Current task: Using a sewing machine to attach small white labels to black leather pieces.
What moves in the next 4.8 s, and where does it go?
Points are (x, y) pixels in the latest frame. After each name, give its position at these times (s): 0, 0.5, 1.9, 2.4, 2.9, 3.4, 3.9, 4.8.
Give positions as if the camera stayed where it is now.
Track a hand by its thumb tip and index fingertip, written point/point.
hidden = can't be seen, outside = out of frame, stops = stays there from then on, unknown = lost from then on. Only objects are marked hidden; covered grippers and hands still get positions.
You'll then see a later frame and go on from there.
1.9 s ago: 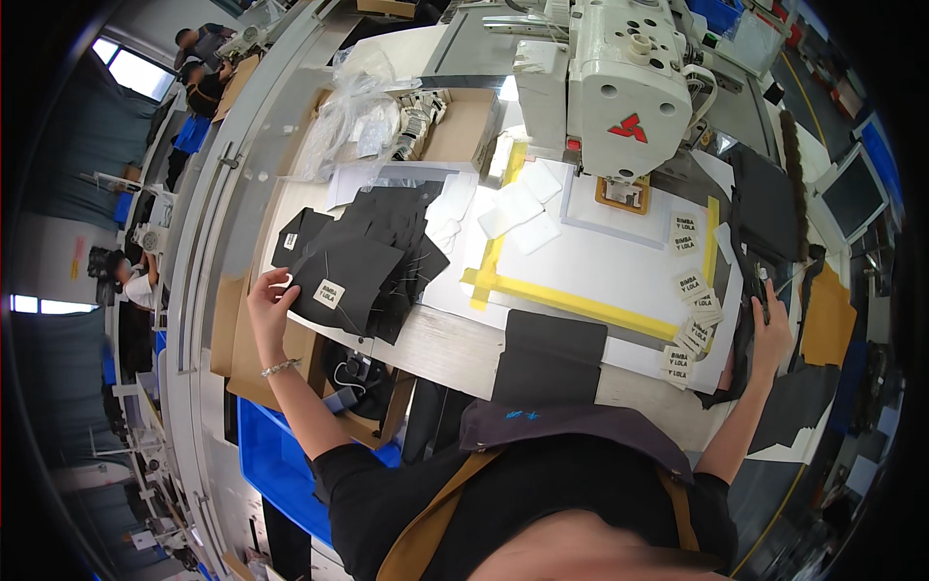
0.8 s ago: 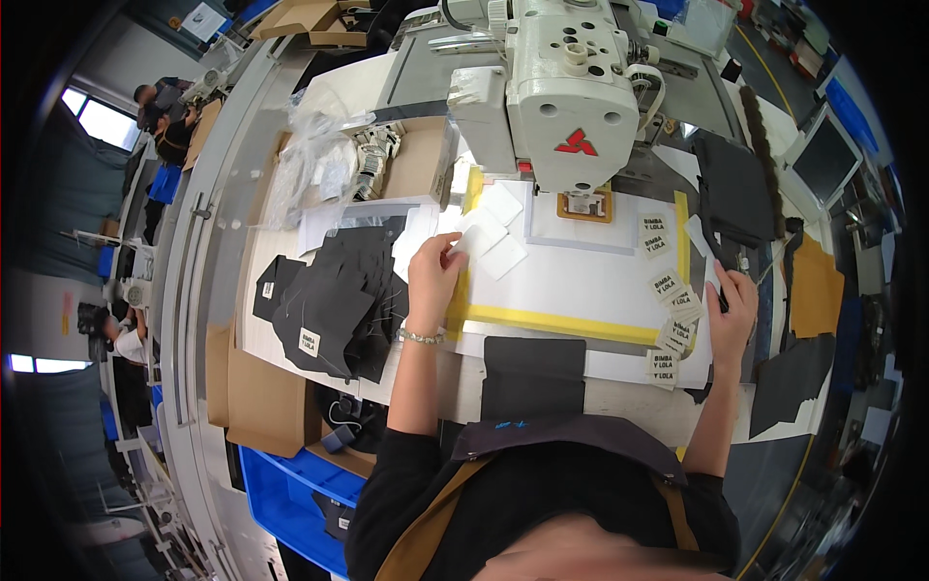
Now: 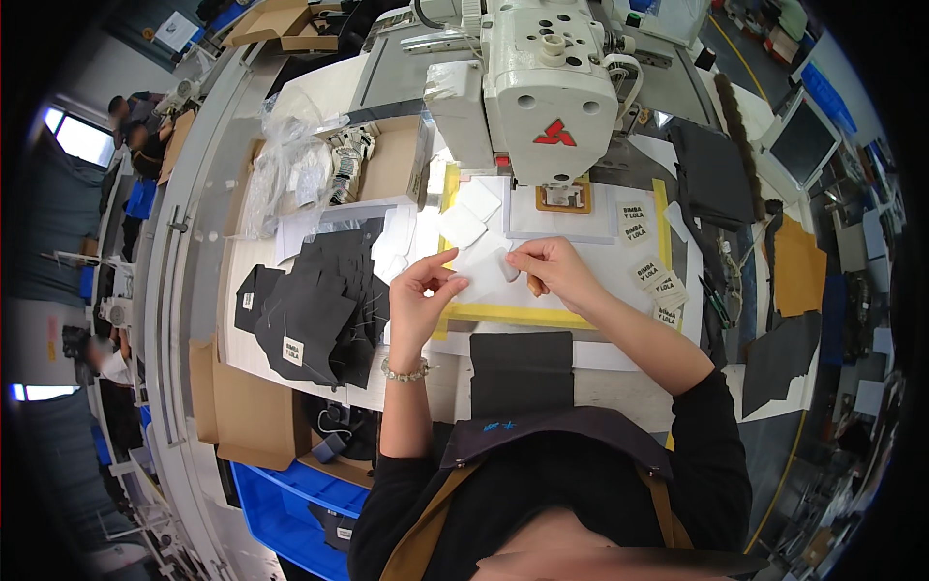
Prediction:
white backing square: (501, 267) (492, 255) (559, 240) (563, 224) hidden hidden hidden (563, 195)
white backing square: (476, 280) (441, 242) (461, 226) stops
left hand: (466, 283)/(457, 253) (428, 257)/(426, 249) (557, 257)/(558, 236) (566, 260)/(566, 235) (577, 247)/(570, 208) (577, 250)/(570, 210) (565, 233)/(570, 209) (533, 365)/(537, 343)
right hand: (506, 256)/(505, 271) (525, 250)/(521, 230) (569, 257)/(570, 220) (562, 263)/(565, 222) (563, 260)/(565, 229) (562, 263)/(566, 237) (565, 262)/(570, 234) (578, 366)/(578, 352)

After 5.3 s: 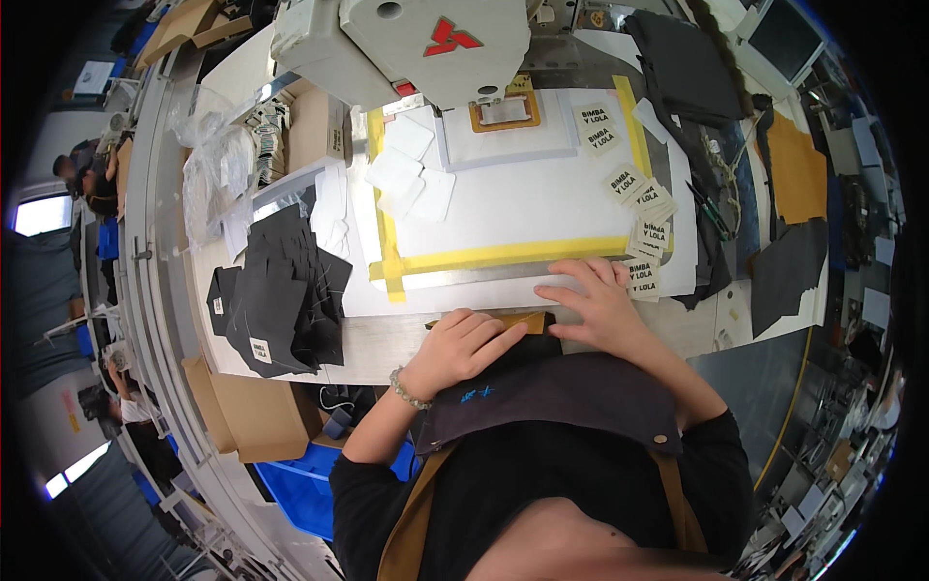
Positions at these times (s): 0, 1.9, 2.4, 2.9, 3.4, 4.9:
black leather piece: (520, 349) (555, 226) (599, 173) (588, 171) (596, 170) (506, 138)
stack of black leather pieces: (523, 356) (531, 278) stops
left hand: (493, 341)/(520, 322) (540, 183)/(543, 159) (543, 224)/(555, 210) (516, 169)/(526, 113) (532, 195)/(549, 176) (473, 160)/(476, 144)
right hand: (554, 328)/(544, 295) (593, 252)/(577, 211) (619, 219)/(633, 154) (616, 220)/(628, 149) (615, 219)/(631, 148) (561, 167)/(547, 148)

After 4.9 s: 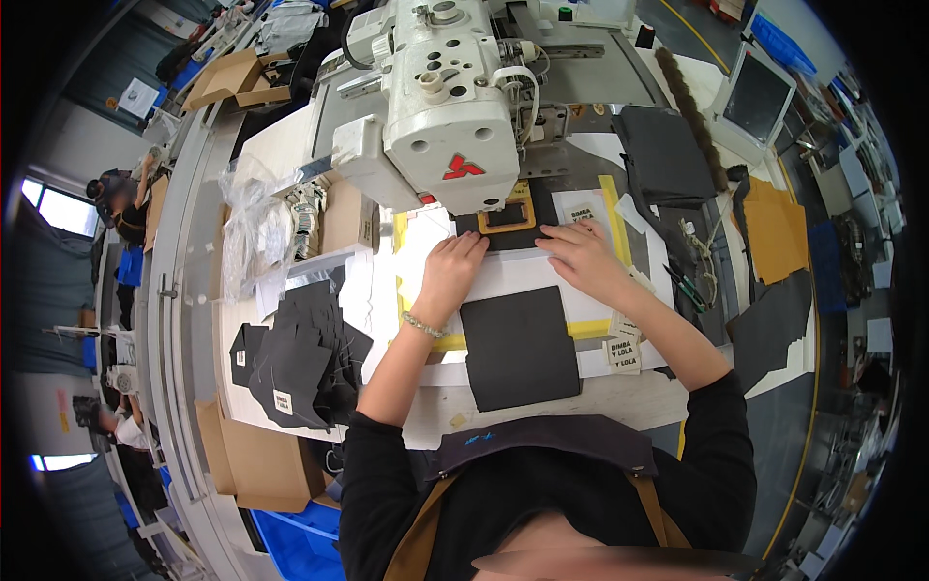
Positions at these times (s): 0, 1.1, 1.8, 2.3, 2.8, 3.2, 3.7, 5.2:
white printed brand label: (581, 215) (581, 215) (581, 215) (581, 215) (581, 215) (583, 215) (576, 186) (501, 215)
left hand: (480, 255)/(483, 241) (487, 280)/(473, 241) (473, 281)/(462, 259) (480, 283)/(477, 252) (480, 282)/(475, 251) (479, 281)/(474, 251) (479, 278)/(476, 248) (509, 260)/(506, 232)
right hand: (554, 261)/(543, 244) (561, 264)/(556, 243) (564, 266)/(558, 246) (567, 263)/(561, 246) (568, 262)/(562, 246) (598, 226)/(595, 206) (589, 205)/(589, 200) (515, 223)/(510, 217)

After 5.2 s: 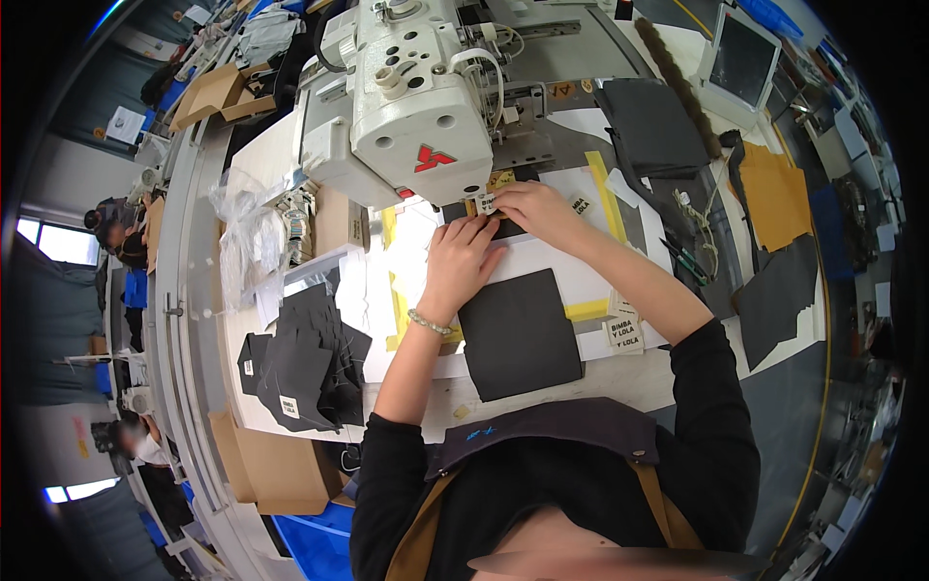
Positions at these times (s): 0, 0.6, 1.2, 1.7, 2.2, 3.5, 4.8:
left hand: (500, 248)/(494, 221) (507, 249)/(487, 209) (507, 255)/(496, 221) (497, 262)/(491, 236) (482, 258)/(476, 242) (473, 329)/(439, 288) (462, 336)/(440, 302)
right hand: (503, 210)/(498, 205) (503, 214)/(499, 208) (519, 226)/(513, 215) (524, 231)/(511, 211) (514, 236)/(496, 215) (526, 236)/(499, 213) (519, 219)/(498, 199)

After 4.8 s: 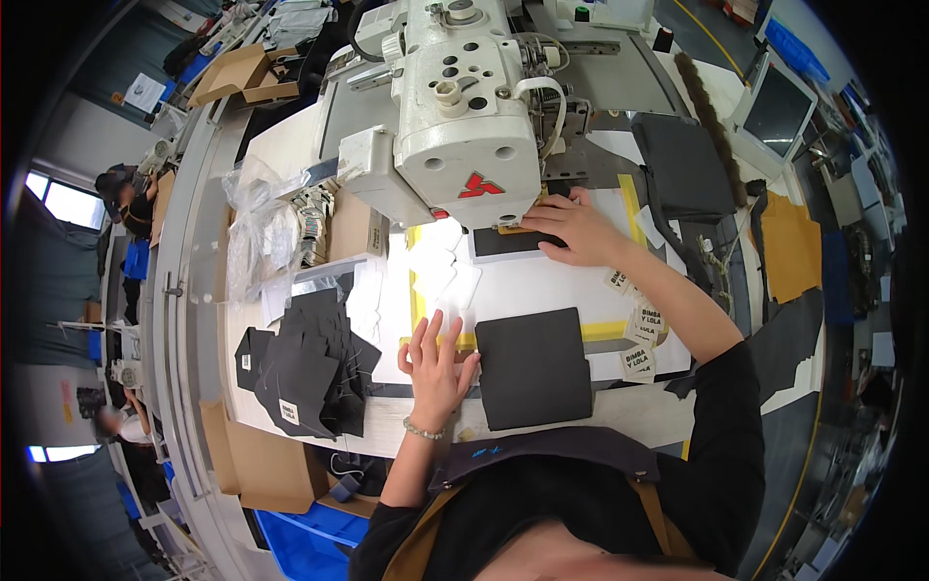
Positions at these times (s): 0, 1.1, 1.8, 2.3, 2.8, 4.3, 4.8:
white printed brand label: (517, 222) (498, 234) (506, 232) (509, 234) (509, 234) hidden (522, 228)
left hand: (474, 357)/(456, 321) (477, 267)/(481, 246) (496, 257)/(511, 242) (493, 254)/(503, 242) (491, 254)/(503, 243) (468, 257)/(474, 239) (485, 267)/(492, 263)
right hand: (544, 246)/(525, 223) (539, 270)/(530, 254) (539, 272)/(530, 251) (543, 264)/(540, 245) (544, 266)/(548, 253) (543, 247)/(545, 240) (566, 257)/(563, 246)

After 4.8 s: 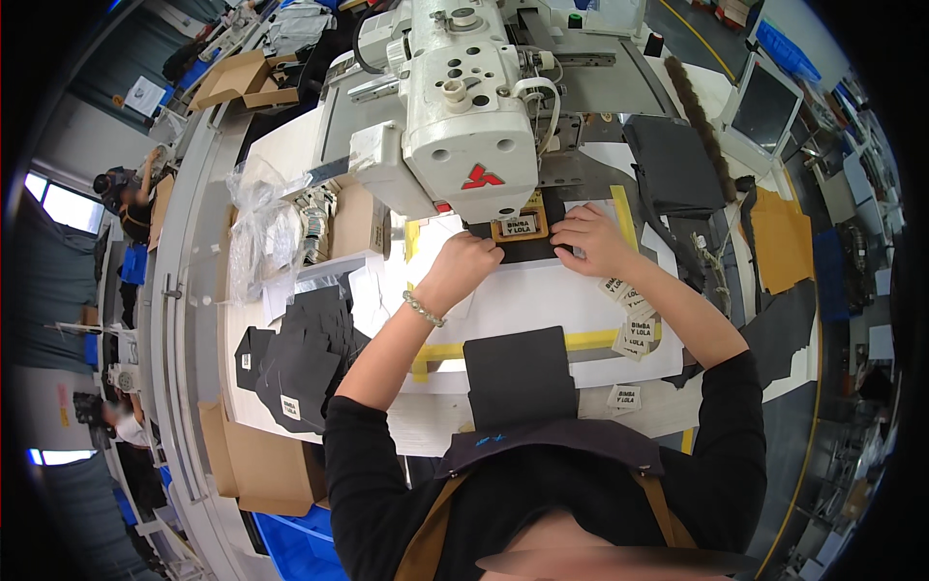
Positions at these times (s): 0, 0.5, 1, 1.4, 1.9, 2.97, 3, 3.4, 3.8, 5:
black leather piece: (520, 245) (521, 243) (521, 243) (529, 238) (510, 327) (516, 330) (516, 331) (523, 333) (523, 322) (288, 375)
thread snips: (706, 300) (706, 300) (706, 300) (706, 300) (706, 300) (629, 243) (619, 248) (543, 265) (551, 256) (686, 257)
white printed brand label: (518, 225) (520, 224) (520, 225) (531, 246) (533, 325) (537, 329) (538, 329) (544, 328) (540, 324) (272, 386)
left hand: (483, 264)/(490, 259) (491, 256)/(495, 253) (494, 259)/(500, 256) (508, 281)/(512, 276) (540, 372)/(555, 362) (544, 384)/(552, 377) (545, 383)/(552, 377) (558, 382)/(564, 375) (516, 361)/(519, 355) (258, 411)/(258, 401)
right hand: (561, 253)/(559, 242) (548, 258)/(562, 243) (562, 247)/(560, 242) (576, 268)/(572, 262) (611, 312)/(612, 298) (636, 257)/(626, 220) (626, 257)/(613, 221) (563, 266)/(533, 259) (571, 262)/(550, 253) (686, 259)/(682, 237)

